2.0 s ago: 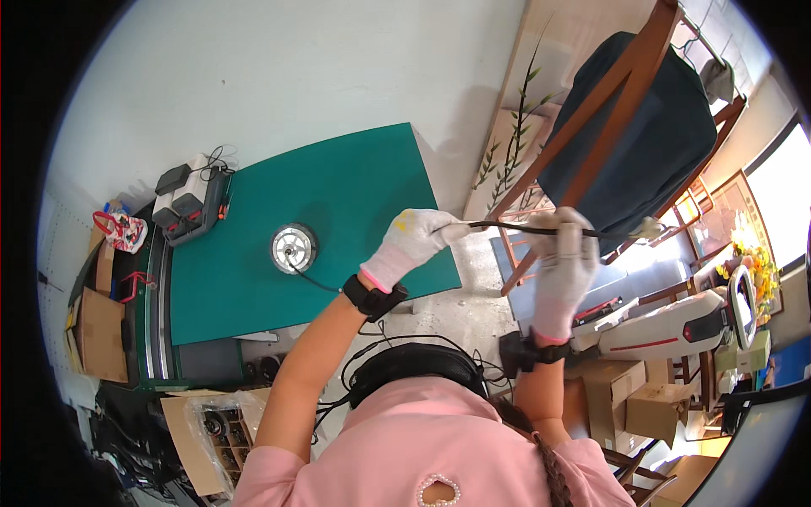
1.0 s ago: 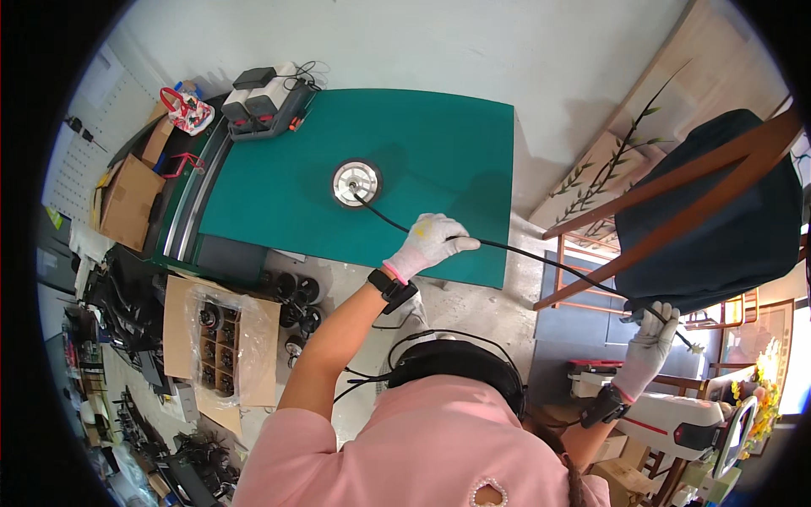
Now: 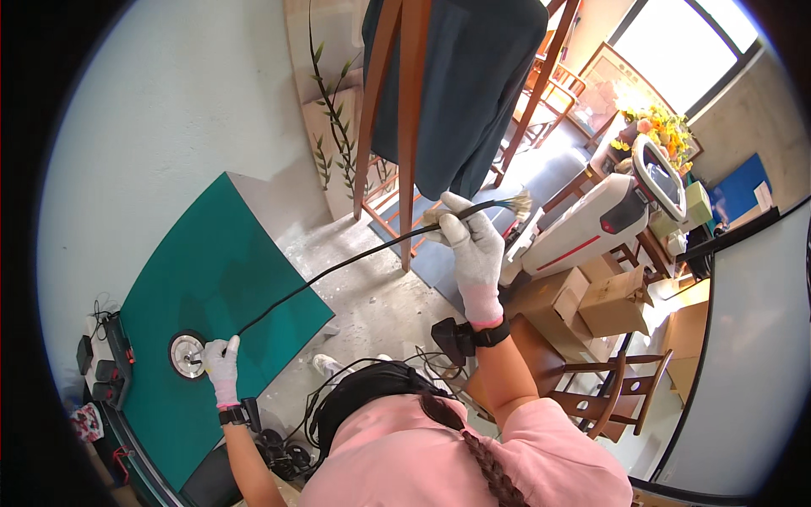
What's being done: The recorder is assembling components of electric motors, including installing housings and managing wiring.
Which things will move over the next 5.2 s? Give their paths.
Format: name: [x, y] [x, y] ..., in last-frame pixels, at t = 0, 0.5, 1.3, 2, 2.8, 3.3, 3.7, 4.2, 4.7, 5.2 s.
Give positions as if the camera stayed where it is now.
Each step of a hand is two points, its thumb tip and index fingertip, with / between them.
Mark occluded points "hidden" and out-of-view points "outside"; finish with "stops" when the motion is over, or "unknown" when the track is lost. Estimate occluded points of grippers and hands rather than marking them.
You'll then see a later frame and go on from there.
hub motor wheel with black cable: [189, 354] [181, 362] [187, 351] [187, 346] [207, 351] [208, 351] [194, 343] [191, 335] [197, 325] [205, 331]
left hand: [235, 341]/[228, 353] [247, 340]/[233, 345] [205, 334]/[207, 329] [207, 332]/[210, 327] [182, 363]/[188, 357] [187, 350]/[193, 349] [179, 338]/[191, 345] [186, 324]/[183, 344] [198, 310]/[191, 330] [201, 338]/[200, 329]
right hand: [451, 215]/[443, 199] [454, 229]/[444, 215] [505, 221]/[495, 219] [494, 211]/[485, 209] [492, 217]/[484, 214] [497, 210]/[489, 210] [441, 158]/[438, 160] [394, 138]/[395, 137] [282, 185]/[282, 187] [196, 311]/[196, 285]

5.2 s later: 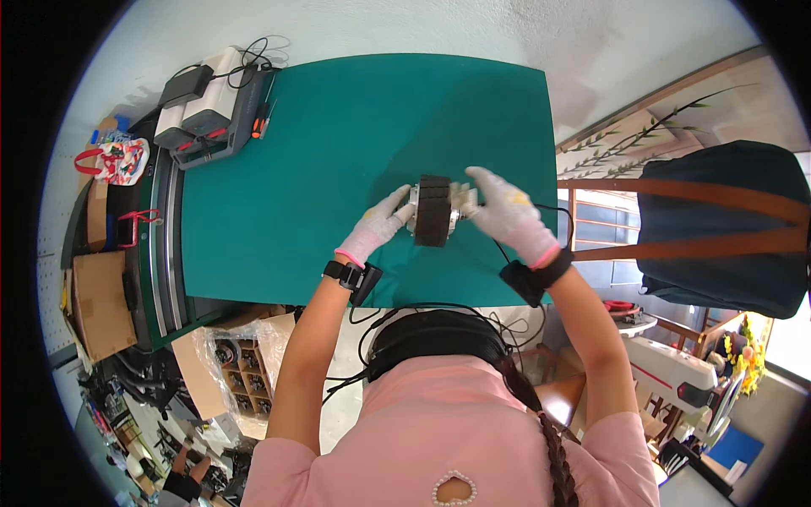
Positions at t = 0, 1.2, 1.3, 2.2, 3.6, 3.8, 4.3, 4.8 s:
hub motor wheel with black cable: [433, 210] [467, 211] [467, 211] [467, 223] [433, 217] stops
left hand: [411, 206]/[407, 188] [433, 202]/[456, 180] [432, 203]/[455, 182] [431, 277]/[450, 257] [409, 215]/[409, 212] [410, 212]/[412, 222] [412, 219]/[410, 214] [413, 208]/[413, 230]
right hand: [463, 197]/[477, 167] [488, 192]/[488, 179] [489, 191]/[488, 179] [490, 210]/[493, 187] [441, 252]/[443, 178] [442, 252]/[443, 180] unknown

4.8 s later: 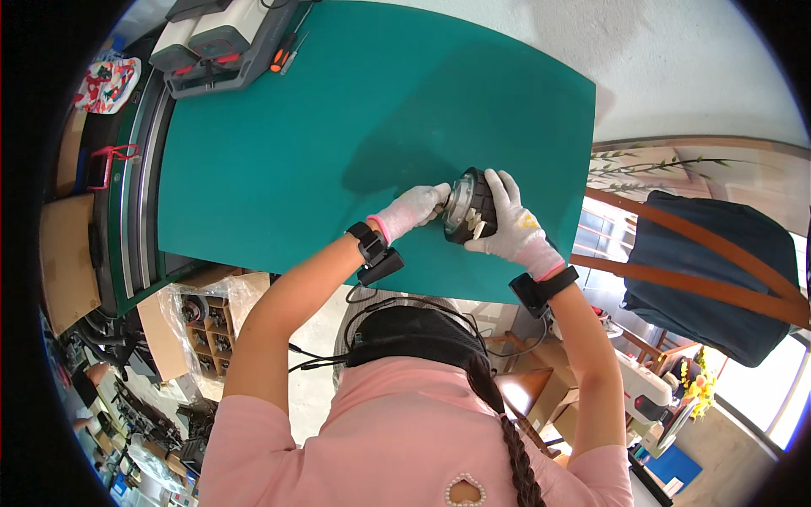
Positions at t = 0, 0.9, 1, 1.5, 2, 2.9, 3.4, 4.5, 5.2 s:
hub motor wheel with black cable: [470, 207] [470, 206] [470, 205] [472, 206] [474, 206] [462, 204] [449, 187] [433, 178] [439, 180]
left hand: [446, 190]/[439, 212] [451, 187]/[437, 209] [449, 182]/[438, 215] [448, 201]/[445, 199] [444, 191]/[445, 185] [484, 204]/[445, 166] [464, 170]/[446, 149] [398, 164]/[389, 140] [433, 193]/[451, 199]
right hand: [473, 245]/[492, 170] [473, 249]/[494, 171] [474, 247]/[493, 170] [475, 246]/[494, 169] [490, 239]/[509, 167] [669, 341]/[660, 328] [642, 368]/[643, 359] [601, 391]/[603, 380] [592, 384]/[592, 371]

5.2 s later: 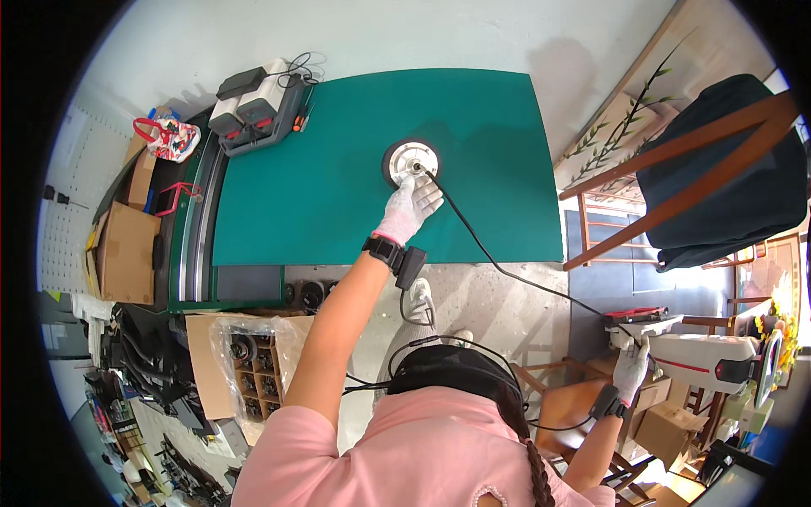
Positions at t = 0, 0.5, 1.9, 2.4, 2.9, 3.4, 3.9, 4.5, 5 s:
left hand: [409, 173]/[428, 179] [423, 167]/[445, 170] [418, 163]/[429, 165] [420, 170]/[425, 174] [420, 169]/[426, 172] [420, 161]/[432, 164] [422, 161]/[427, 163] [419, 165]/[426, 171] [423, 170]/[434, 180]
right hand: [648, 346]/[644, 334] [602, 150]/[603, 139] [568, 325]/[548, 329] [553, 195]/[550, 195] [459, 119]/[436, 123] [477, 188]/[451, 184] [473, 222]/[462, 217] [460, 201]/[451, 192] [460, 180]/[459, 175]

